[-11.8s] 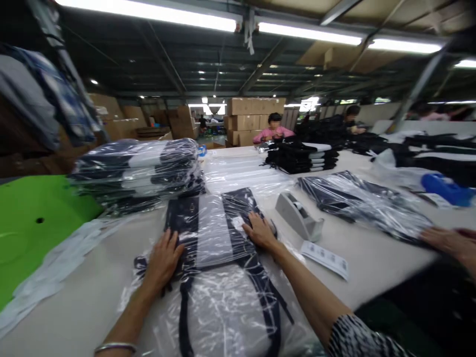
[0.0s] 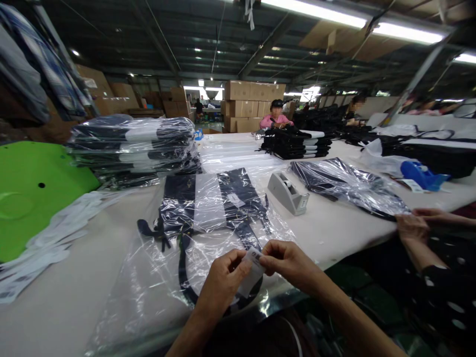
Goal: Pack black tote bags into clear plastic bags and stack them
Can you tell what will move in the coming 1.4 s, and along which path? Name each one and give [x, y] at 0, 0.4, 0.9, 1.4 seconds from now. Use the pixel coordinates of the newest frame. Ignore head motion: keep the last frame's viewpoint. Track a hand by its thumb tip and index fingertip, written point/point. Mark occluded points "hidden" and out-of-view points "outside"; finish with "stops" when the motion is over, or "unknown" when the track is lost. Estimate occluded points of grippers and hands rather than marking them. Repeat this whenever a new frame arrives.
left hand: [254, 260]/[255, 262] [250, 257]/[249, 265] [246, 255]/[244, 264] [247, 252]/[242, 267]
right hand: [257, 259]/[264, 265] [254, 259]/[260, 261] [250, 260]/[254, 268] [252, 257]/[257, 258]

